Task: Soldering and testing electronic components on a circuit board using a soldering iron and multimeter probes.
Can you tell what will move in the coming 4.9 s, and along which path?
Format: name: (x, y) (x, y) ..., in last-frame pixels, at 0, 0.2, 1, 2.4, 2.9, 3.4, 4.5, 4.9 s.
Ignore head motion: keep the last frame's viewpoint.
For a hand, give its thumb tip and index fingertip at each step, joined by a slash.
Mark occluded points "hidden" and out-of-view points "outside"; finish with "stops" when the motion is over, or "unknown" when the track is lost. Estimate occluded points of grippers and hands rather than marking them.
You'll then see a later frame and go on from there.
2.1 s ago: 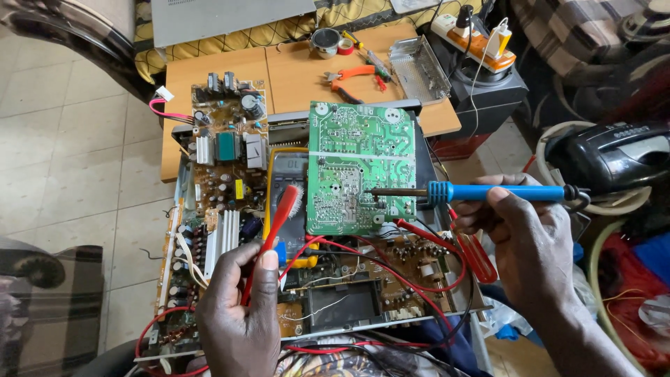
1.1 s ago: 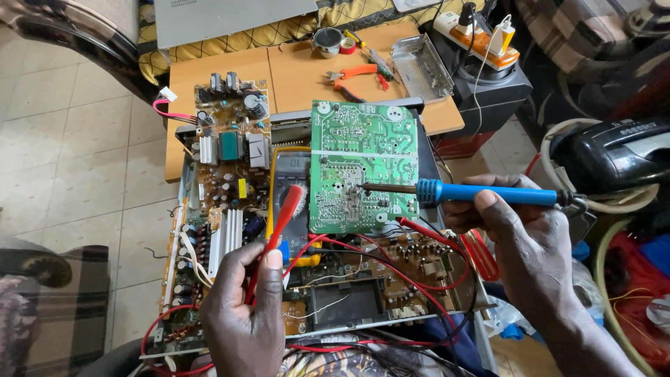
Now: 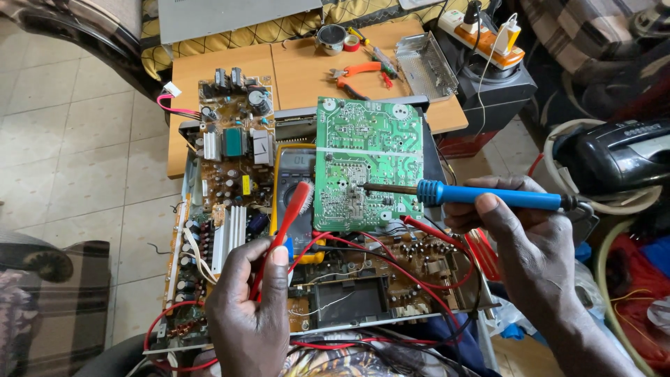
blue soldering iron: (467, 195) (470, 194) (466, 195) (485, 191) (476, 193) (465, 195) stops
right hand: (483, 196)/(471, 188) (486, 194)/(474, 187) (481, 195)/(470, 188) (505, 191)/(488, 191) (492, 194)/(478, 186) (479, 197)/(471, 189) stops

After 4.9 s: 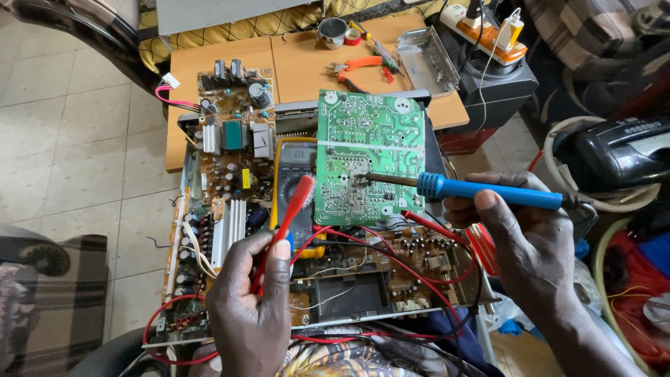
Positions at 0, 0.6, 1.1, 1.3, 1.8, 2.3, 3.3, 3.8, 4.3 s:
blue soldering iron: (467, 190) (467, 189) (466, 189) (466, 190) (485, 187) (477, 190) (482, 188) (480, 194) (466, 200)
right hand: (481, 193)/(472, 181) (482, 194)/(473, 181) (481, 194)/(472, 182) (481, 193)/(473, 181) (501, 187)/(489, 185) (493, 189)/(481, 185) (499, 189)/(485, 186) (500, 192)/(484, 186) (482, 199)/(471, 191)

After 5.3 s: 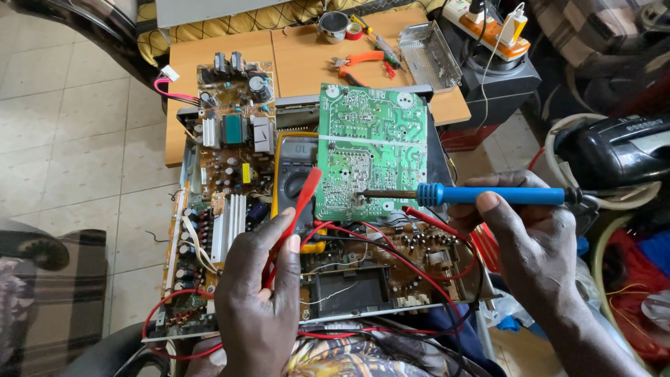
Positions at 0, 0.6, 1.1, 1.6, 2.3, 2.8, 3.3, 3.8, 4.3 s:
blue soldering iron: (468, 195) (504, 181) (500, 185) (497, 188) (462, 202) stops
red toothbrush: (290, 224) (339, 227) (349, 248) (318, 230) (282, 199) (284, 201) (286, 202) stops
left hand: (293, 245)/(285, 214) (329, 258)/(334, 227) (326, 274)/(346, 248) (304, 259)/(314, 230) (286, 210)/(279, 209) (289, 212)/(284, 212) (291, 213)/(285, 212) stops
right hand: (485, 193)/(473, 186) (527, 183)/(513, 176) (526, 189)/(510, 181) (523, 189)/(509, 186) (479, 202)/(468, 193) (469, 205)/(461, 193) stops

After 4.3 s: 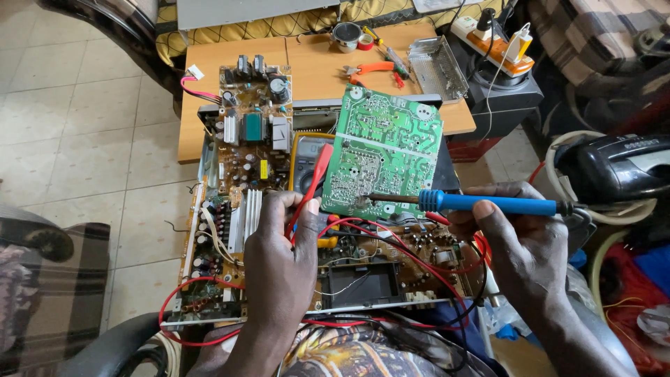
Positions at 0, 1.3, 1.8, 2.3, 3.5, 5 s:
blue soldering iron: (467, 203) (475, 203) (475, 203) (476, 203) (511, 189) (480, 201)
left hand: (313, 207)/(306, 203) (321, 211)/(317, 209) stops
right hand: (482, 202)/(473, 197) (489, 201)/(480, 199) (489, 201)/(479, 199) (489, 200)/(482, 198) (536, 187)/(514, 187) (493, 197)/(483, 191)

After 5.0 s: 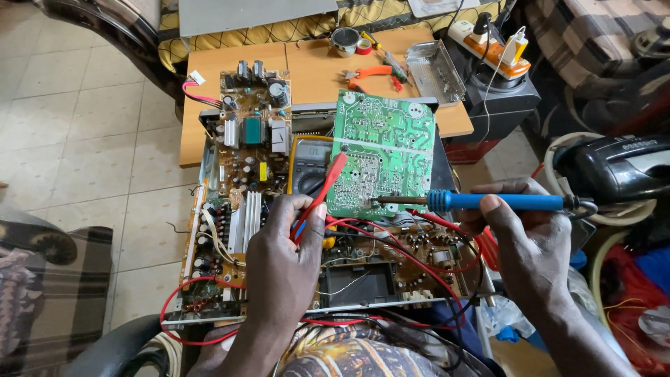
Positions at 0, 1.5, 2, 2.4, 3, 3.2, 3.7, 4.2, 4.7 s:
left hand: (321, 213)/(317, 211) (321, 213)/(316, 212) (322, 215)/(317, 210) (322, 216)/(317, 211) (320, 216)/(316, 195) stops
right hand: (486, 196)/(477, 191) (488, 201)/(477, 195) (488, 199)/(478, 194) (487, 199)/(478, 195) (492, 198)/(483, 200) (487, 198)/(480, 196) (487, 198)/(479, 196) (502, 197)/(489, 191) (478, 205)/(472, 198)

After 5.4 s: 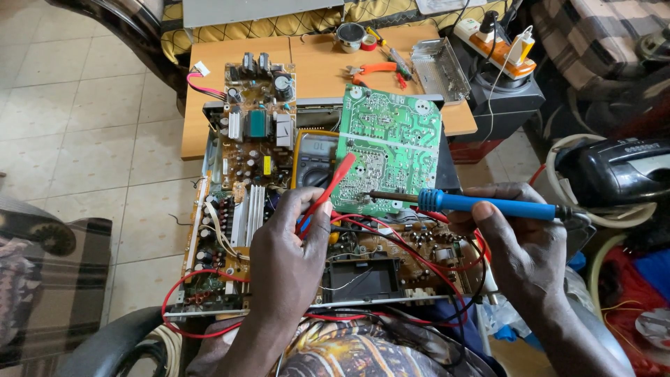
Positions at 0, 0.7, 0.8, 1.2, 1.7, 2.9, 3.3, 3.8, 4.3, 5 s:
blue soldering iron: (467, 204) (467, 205) (467, 205) (466, 205) (467, 204) (467, 204) (467, 203) (467, 204) (467, 204) (487, 197)
red toothbrush: (325, 195) (325, 195) (325, 194) (324, 194) (313, 192) (316, 240) (330, 197) (343, 199) (345, 199) (338, 201)
thin silver solder wire: (347, 284) (347, 284) (347, 284) (347, 284) (347, 284) hidden (353, 199) (356, 197) (357, 197) hidden
left hand: (327, 211)/(323, 193) (327, 212)/(323, 193) (327, 211)/(323, 194) (327, 212)/(323, 193) (313, 206)/(310, 189) (309, 243)/(310, 228) (336, 213)/(333, 214) (340, 213)/(336, 211) (342, 213)/(338, 208) (337, 216)/(332, 202)
right hand: (480, 203)/(472, 196) (479, 205)/(474, 199) (478, 206)/(473, 197) (478, 206)/(473, 198) (480, 203)/(473, 199) (480, 204)/(473, 196) (481, 205)/(474, 196) (479, 203)/(472, 195) (479, 203)/(471, 196) (507, 199)/(497, 193)

